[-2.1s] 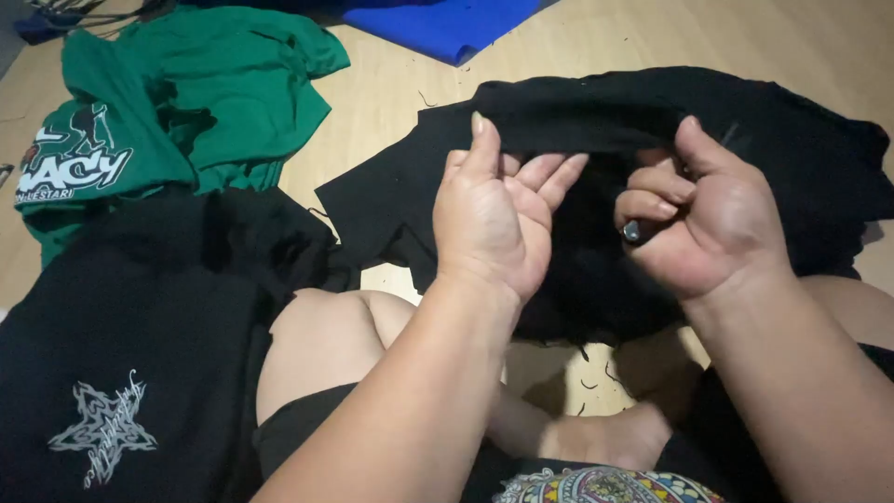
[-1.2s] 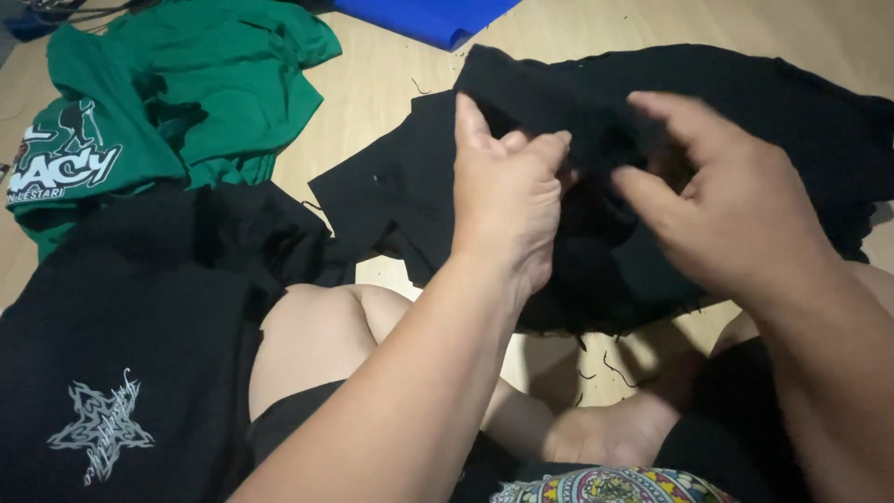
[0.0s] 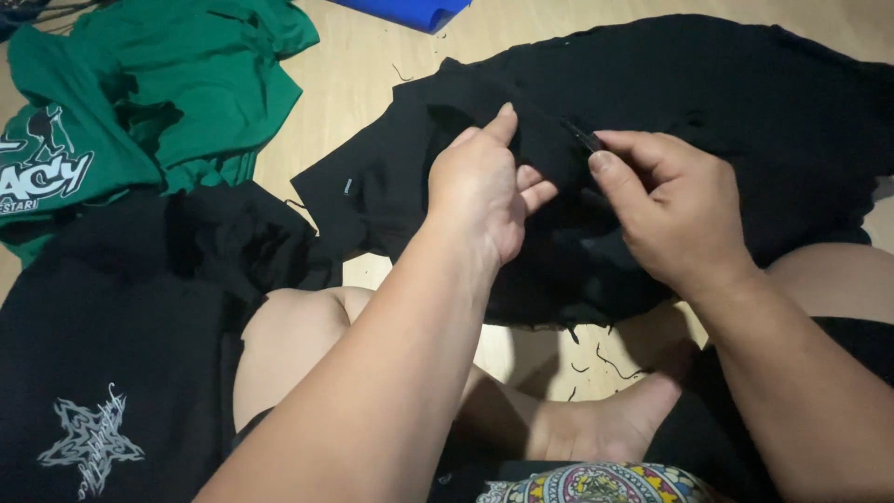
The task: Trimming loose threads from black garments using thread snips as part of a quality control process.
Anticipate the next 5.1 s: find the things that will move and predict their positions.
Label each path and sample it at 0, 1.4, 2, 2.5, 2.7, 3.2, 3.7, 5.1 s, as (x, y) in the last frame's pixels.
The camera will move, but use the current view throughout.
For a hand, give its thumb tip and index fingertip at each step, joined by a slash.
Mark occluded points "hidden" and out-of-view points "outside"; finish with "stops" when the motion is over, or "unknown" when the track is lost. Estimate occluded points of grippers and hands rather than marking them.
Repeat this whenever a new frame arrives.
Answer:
black thread snips: (592, 144) (578, 143) (578, 145) (578, 146) (577, 146) (579, 144) (580, 145) (610, 150)
left hand: (500, 112)/(516, 120) (529, 131)/(528, 122) (529, 130)/(516, 123) (532, 132)/(521, 127) (524, 124)/(514, 115) (527, 130)/(517, 120) (527, 131)/(522, 125) (549, 141)/(560, 156)
right hand: (603, 165)/(597, 140) (587, 159)/(579, 154) (588, 161)/(583, 157) (593, 159)/(583, 167) (592, 159)/(582, 165) (593, 157)/(583, 167) (592, 159)/(582, 167) (583, 172)/(589, 157)

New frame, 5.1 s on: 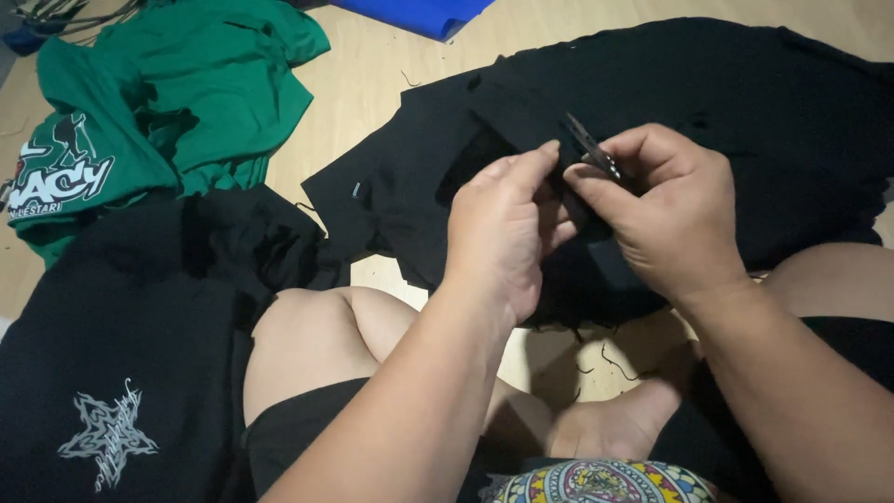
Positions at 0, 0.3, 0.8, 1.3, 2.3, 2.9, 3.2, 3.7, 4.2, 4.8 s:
black thread snips: (603, 159) (598, 162) (602, 161) (598, 161) (607, 148) (605, 155) (622, 146) (622, 156) stops
left hand: (543, 151)/(554, 166) (552, 164)/(550, 177) (557, 163)/(557, 176) (523, 143)/(534, 162) (539, 123)/(525, 112) (547, 131)/(530, 117) (570, 136)/(554, 119) (566, 140)/(557, 140) (539, 115)/(558, 126) (570, 135)/(573, 153)
right hand: (577, 181)/(583, 167) (584, 180)/(593, 157) (598, 177)/(598, 149) (598, 182)/(594, 151) (619, 165)/(611, 154) (625, 173)/(616, 166) (640, 167)/(626, 165) (639, 176)/(637, 166) (637, 181)/(628, 174) (638, 173)/(629, 171)

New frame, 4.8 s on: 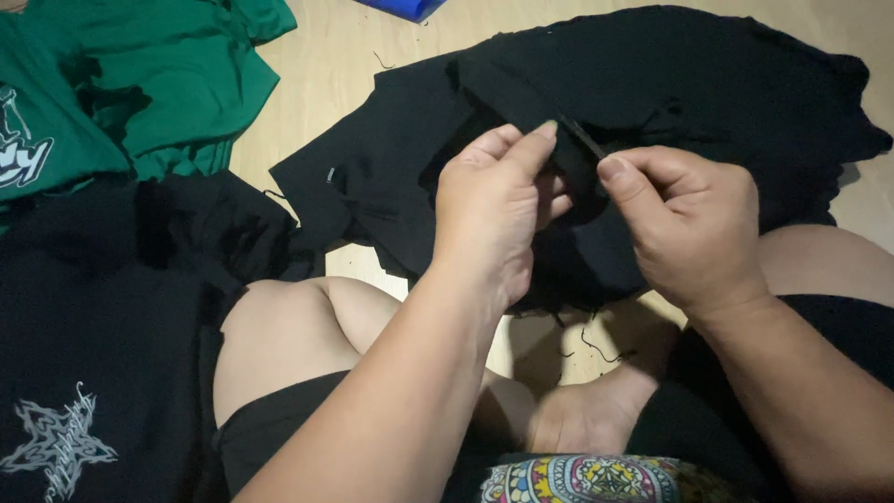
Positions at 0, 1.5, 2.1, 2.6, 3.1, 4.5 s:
black thread snips: (596, 152) (604, 149) (599, 149) (600, 149) (604, 148) (631, 166)
left hand: (544, 129)/(547, 148) (538, 121)/(533, 126) (542, 127)/(535, 122) (528, 109)/(518, 113) (536, 114)/(528, 123) (535, 142)/(537, 114)
right hand: (612, 169)/(602, 167) (617, 162)/(604, 164) (613, 164)/(597, 166) (615, 166)/(603, 168) (617, 165)/(603, 166) (598, 181)/(599, 183)

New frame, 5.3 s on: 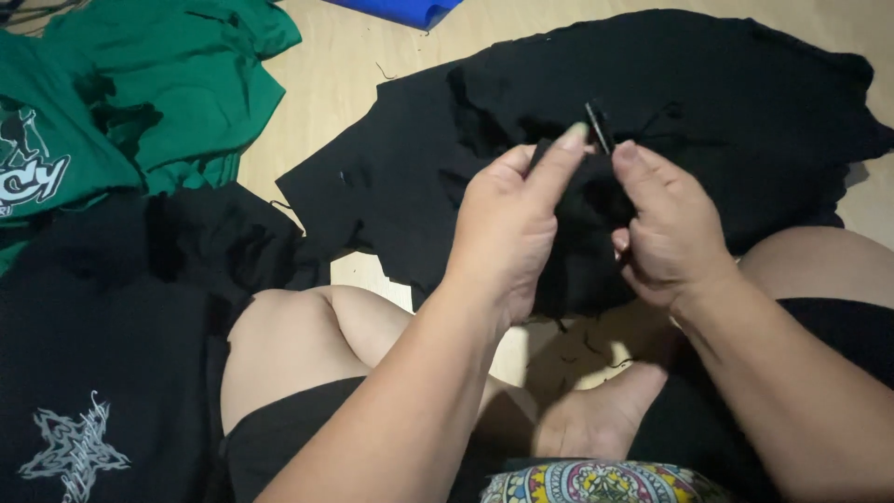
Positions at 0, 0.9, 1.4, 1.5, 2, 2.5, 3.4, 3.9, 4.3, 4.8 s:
plain black T-shirt: (591, 159) (583, 159) (582, 165) stops
black thread snips: (608, 144) (623, 167) (674, 136) (666, 136) (616, 172) (653, 154) (636, 177) (687, 138) (710, 127) (685, 138)
left hand: (570, 139)/(590, 163) (554, 214)/(536, 214) (530, 119)/(567, 138) (503, 100)/(558, 122) (494, 106)/(528, 138) (514, 154)/(519, 155) (566, 189)/(558, 200) (461, 198)/(471, 175) (486, 186)/(497, 172) (495, 188)/(481, 172)
right hand: (627, 151)/(599, 162) (601, 205)/(593, 185) (631, 153)/(630, 120) (626, 152)/(619, 128) (596, 187)/(595, 149) (617, 167)/(612, 165) (601, 231)/(593, 183) (643, 173)/(655, 160) (657, 153)/(676, 132) (650, 159)/(648, 138)

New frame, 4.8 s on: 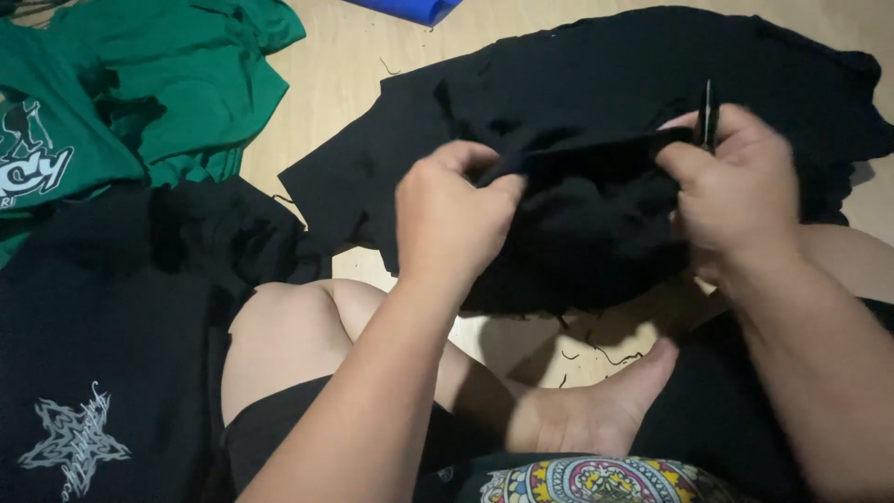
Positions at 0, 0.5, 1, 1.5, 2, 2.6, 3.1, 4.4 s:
black thread snips: (705, 134) (691, 150) (655, 171) (651, 173) (690, 136) (723, 145) (698, 148) (710, 161)
left hand: (508, 182)/(495, 166) (548, 222)/(560, 187) (546, 204)/(569, 187) (501, 181)/(512, 146) (499, 196)/(491, 178) (575, 230)/(550, 236) (510, 174)/(545, 211) (512, 130)/(524, 143)
right hand: (668, 155)/(666, 133) (647, 176)/(645, 135) (611, 202)/(597, 151) (616, 193)/(604, 187) (659, 155)/(651, 136) (683, 146)/(672, 122) (652, 156)/(653, 146) (681, 149)/(680, 132)

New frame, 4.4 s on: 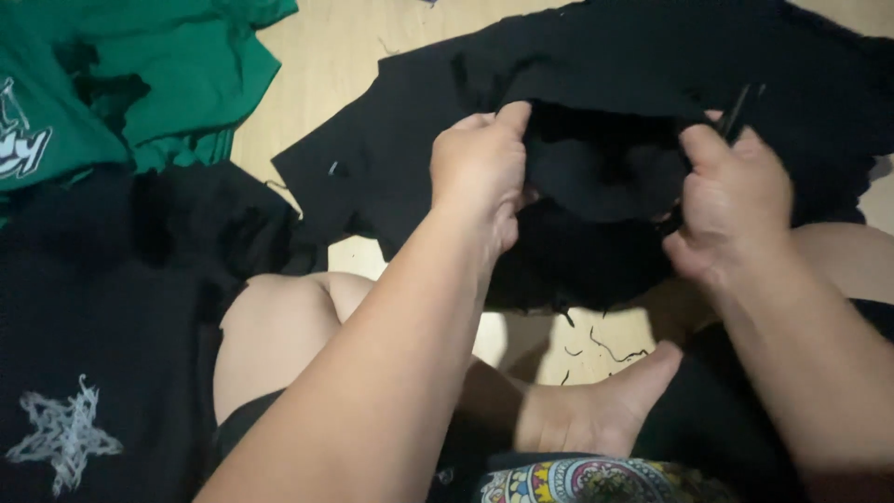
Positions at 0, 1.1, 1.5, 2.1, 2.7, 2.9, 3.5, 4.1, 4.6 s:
black thread snips: (724, 142) (697, 176) (703, 163) (697, 155) (684, 130) (663, 140) (688, 169) (702, 131) (679, 171)
left hand: (517, 106)/(529, 120) (468, 68)/(528, 67) (509, 85)/(498, 99) (564, 84)/(582, 140) (510, 114)/(529, 151) (529, 132)/(545, 175) (439, 102)/(499, 113) (507, 97)/(489, 134) (522, 89)/(529, 117)
right hand: (694, 129)/(693, 111) (694, 132)/(675, 105) (702, 122)/(678, 108) (690, 107)/(682, 90) (624, 133)/(631, 103) (607, 146)/(613, 115) (687, 113)/(677, 121) (676, 120)/(665, 117) (666, 109)/(660, 116)

